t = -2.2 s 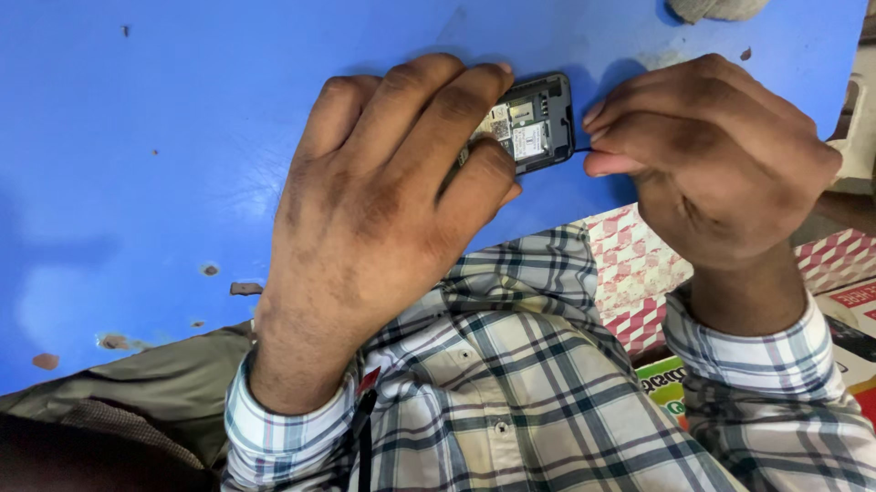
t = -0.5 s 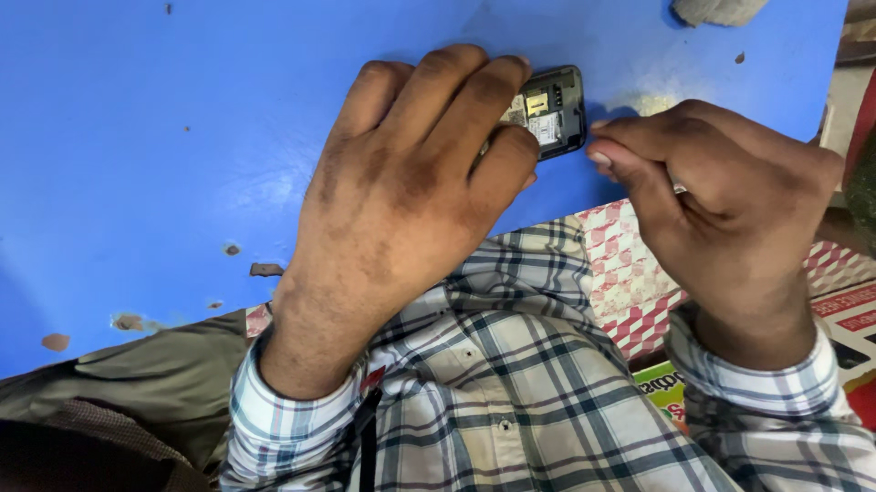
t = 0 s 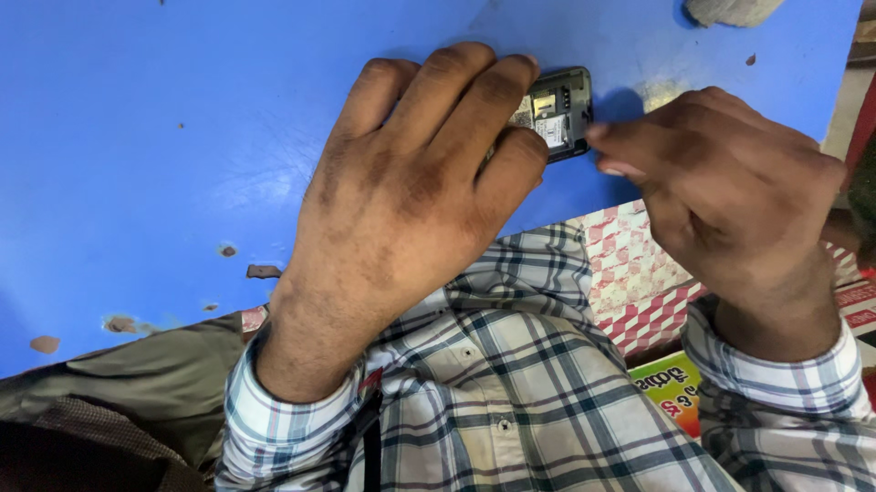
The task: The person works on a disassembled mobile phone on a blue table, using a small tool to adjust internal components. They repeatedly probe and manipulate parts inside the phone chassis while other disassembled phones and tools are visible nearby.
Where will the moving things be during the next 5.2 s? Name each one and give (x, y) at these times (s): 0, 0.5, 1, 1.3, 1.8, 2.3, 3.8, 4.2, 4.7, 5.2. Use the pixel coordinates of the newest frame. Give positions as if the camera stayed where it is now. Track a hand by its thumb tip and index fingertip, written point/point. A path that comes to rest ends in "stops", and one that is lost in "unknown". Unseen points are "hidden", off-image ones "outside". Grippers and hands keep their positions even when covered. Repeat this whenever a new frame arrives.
dark grey keypad phone with open back: (493, 135) (489, 133) (487, 129) (488, 130) (485, 131) (495, 131) (505, 131) (504, 129) (498, 121) (479, 125)
small thin metal pin tool: (593, 146) (592, 149) (602, 147) (599, 143) (594, 137) (600, 148) (611, 155) (610, 152) (605, 138) (584, 119)
left hand: (509, 138)/(499, 141) (504, 141)/(491, 143) (520, 147)/(495, 144) (519, 145)/(492, 147) (519, 145)/(490, 146) (517, 150)/(499, 147) (528, 184)/(510, 157) (524, 181)/(505, 153) (524, 169)/(503, 142) (526, 151)/(501, 126)
right hand: (605, 151)/(610, 142) (637, 167)/(622, 148) (605, 178)/(626, 144) (653, 121)/(644, 104) (605, 126)/(633, 125) (613, 137)/(632, 143) (652, 173)/(645, 153) (648, 157)/(642, 154) (631, 131)/(643, 148) (605, 111)/(624, 124)

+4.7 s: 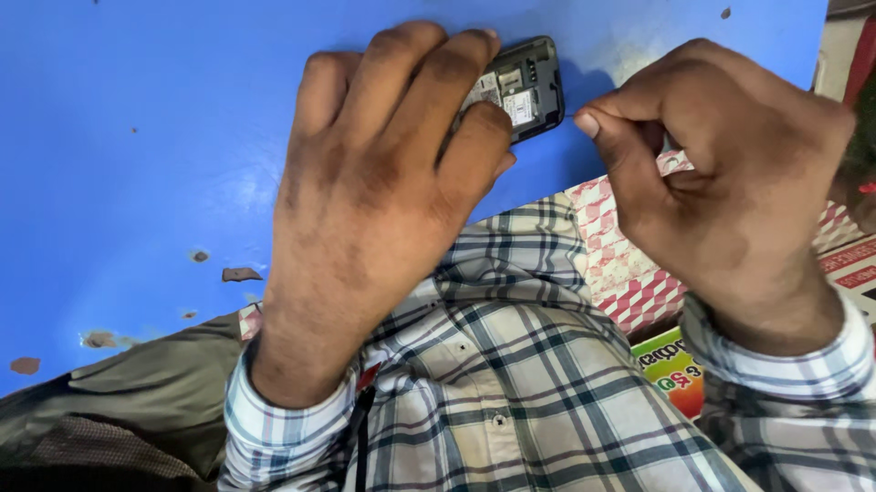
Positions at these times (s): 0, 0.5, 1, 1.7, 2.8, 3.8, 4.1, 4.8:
dark grey keypad phone with open back: (458, 115) (438, 122) (437, 103) (438, 98) (437, 93) stops
small thin metal pin tool: (572, 115) (549, 98) (567, 92) (573, 128) (555, 103) (549, 103) stops
left hand: (495, 159)/(466, 136) (492, 141)/(460, 120) (485, 161)/(469, 118) (494, 158)/(472, 112) (492, 155)/(468, 108) stops
right hand: (598, 103)/(613, 119) (569, 87)/(590, 97) (589, 87)/(597, 64) (618, 93)/(599, 94) (562, 79)/(568, 79) (569, 107)/(572, 83) (566, 93)/(559, 86) (610, 105)/(576, 86)

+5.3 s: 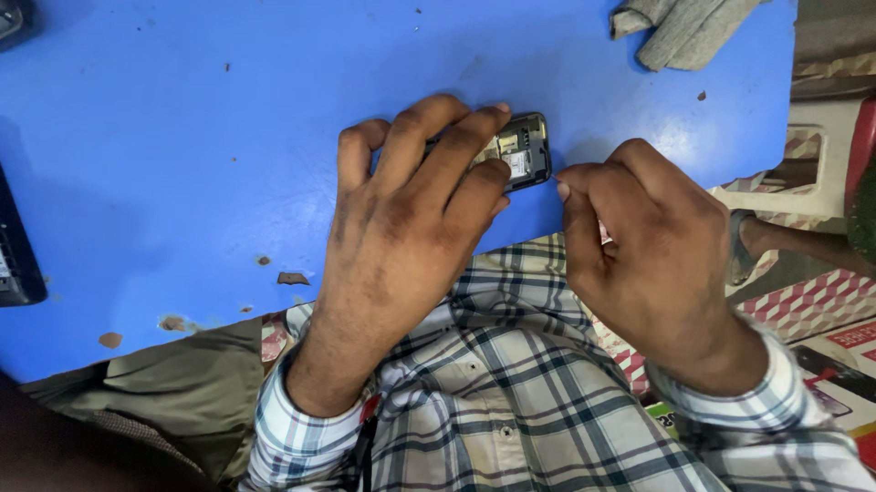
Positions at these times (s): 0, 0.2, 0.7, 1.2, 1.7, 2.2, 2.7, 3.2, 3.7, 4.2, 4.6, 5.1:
dark grey keypad phone with open back: (468, 160) (473, 170) (472, 191) (514, 226) (547, 220) (595, 181) (597, 141) (609, 127) (601, 95) (549, 73) (508, 81) (487, 92)
small thin metal pin tool: (554, 178) (555, 171) (553, 159) (550, 158) hidden hidden hidden hidden hidden hidden hidden (541, 162)
left hand: (510, 210)/(493, 178) (512, 221)/(493, 175) (518, 252)/(501, 182) (537, 314)/(517, 249) (528, 289)/(532, 263) (563, 266)/(572, 213) (591, 267)/(592, 204) (492, 297)/(523, 259) (576, 121)/(644, 35) (538, 86)/(576, 13) (499, 85)/(537, 1) (497, 142)/(487, 31)
right hand: (577, 190)/(571, 183) (570, 177)/(566, 174) (571, 164)/(562, 158) (568, 167)/(564, 160) (561, 163)/(572, 164) (556, 158)/(561, 161) (549, 164)/(562, 162) (571, 167)/(566, 161) (570, 178)/(555, 158) (562, 185)/(559, 177) stops

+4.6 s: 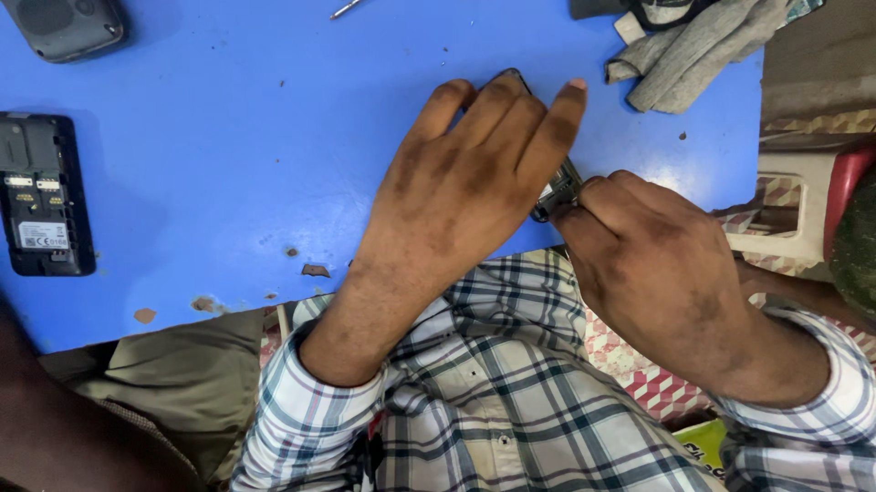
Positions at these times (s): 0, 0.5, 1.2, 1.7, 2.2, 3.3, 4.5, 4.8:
dark grey keypad phone with open back: (531, 148) (511, 154) (483, 189) (483, 231) (499, 200) (522, 171) (548, 188) (543, 189)
small thin metal pin tool: hidden (552, 215) (555, 212) (553, 213) (593, 210) hidden hidden (574, 213)
left hand: (522, 149)/(560, 90) (515, 195)/(518, 108) (511, 240)/(487, 159) (519, 247)/(478, 204) (515, 253)/(513, 177) (497, 236)/(523, 171) (501, 235)/(518, 180) (502, 231)/(517, 179)
right hand: (574, 238)/(571, 233) (571, 237)/(572, 232) (572, 226)/(571, 220) (564, 222)/(565, 215) (616, 191)/(608, 193) (587, 227)/(582, 223) (612, 236)/(595, 212) (624, 234)/(591, 216)

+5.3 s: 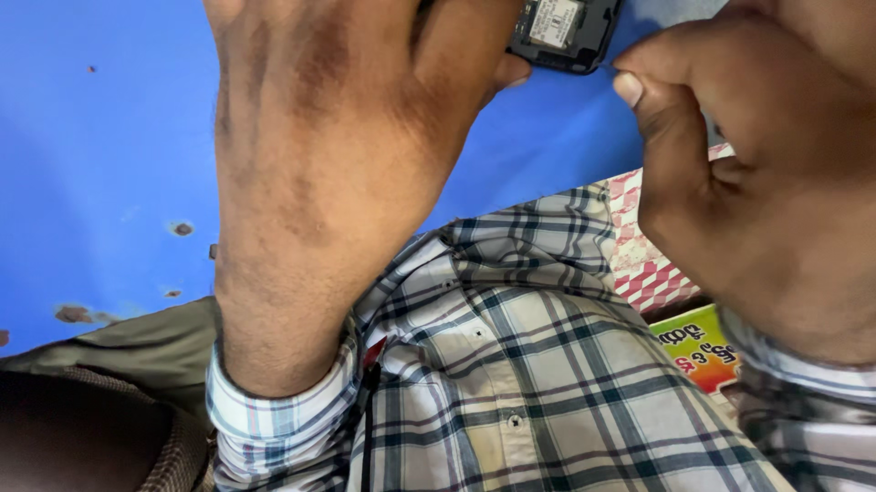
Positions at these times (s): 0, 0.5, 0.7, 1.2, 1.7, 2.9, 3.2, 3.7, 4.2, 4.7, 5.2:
dark grey keypad phone with open back: (534, 21) (506, 16) (511, 8) (433, 49) (467, 44) (457, 77) (457, 77) (457, 77) (457, 77) (467, 73) (450, 93)
small thin metal pin tool: (606, 67) (590, 80) (603, 71) (646, 38) (697, 26) (671, 6) (672, 23) (711, 29) hidden hidden hidden
left hand: (475, 112)/(476, 11) (471, 119)/outside (472, 122)/outside (493, 144)/outside (456, 125)/outside (320, 15)/outside outside outside outside outside outside
right hand: (659, 90)/(646, 85) (639, 82)/(633, 75) (673, 47)/(644, 54) (659, 34)/(662, 31) (755, 11)/(725, 10) (723, 27)/outside (717, 45)/outside (750, 44)/outside unknown

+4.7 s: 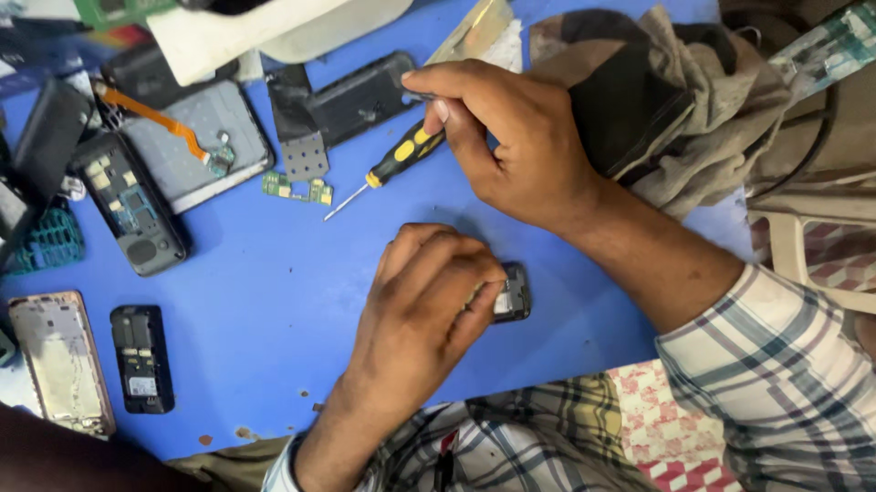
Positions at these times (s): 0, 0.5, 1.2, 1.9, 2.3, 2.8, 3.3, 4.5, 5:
dark grey keypad phone with open back: (468, 298) (465, 301) (468, 306) (464, 309) (465, 311) (455, 315) (445, 319) (465, 307) (464, 310)
small thin metal pin tool: (422, 96) (426, 82) (440, 87) (436, 89) (437, 90) (419, 97) hidden (430, 96) (428, 99)
left hand: (499, 289)/(491, 274) (517, 274)/(516, 261) (522, 276)/(525, 264) (519, 286)/(523, 273) (519, 290)/(527, 269) (547, 295)/(535, 276) (541, 282)/(535, 274) (472, 293)/(461, 277) (468, 287)/(462, 279)
right hand: (438, 98)/(423, 83) (442, 90)/(432, 75) (452, 97)/(444, 70) (457, 91)/(441, 77) (446, 99)/(440, 76) (435, 111)/(429, 84) (429, 113)/(422, 77) (455, 101)/(441, 93) (452, 106)/(437, 98)

